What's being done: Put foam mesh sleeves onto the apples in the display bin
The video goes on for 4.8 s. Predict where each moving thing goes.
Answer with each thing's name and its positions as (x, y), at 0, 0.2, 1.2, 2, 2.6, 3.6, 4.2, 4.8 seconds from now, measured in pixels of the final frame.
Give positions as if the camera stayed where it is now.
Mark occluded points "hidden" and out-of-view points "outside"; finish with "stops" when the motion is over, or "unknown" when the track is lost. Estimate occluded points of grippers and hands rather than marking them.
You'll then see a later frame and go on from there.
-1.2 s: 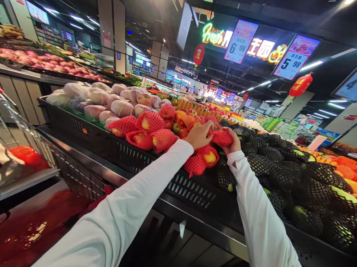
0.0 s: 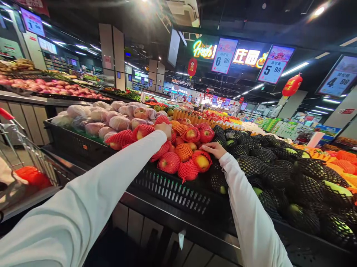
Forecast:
red-yellow apple: (191, 134) (191, 134) hidden (205, 141) (215, 137) (206, 138) stops
red foam mesh sleeve: (195, 137) (195, 137) (196, 135) (192, 122) (191, 122) (198, 123) (202, 124) (201, 124)

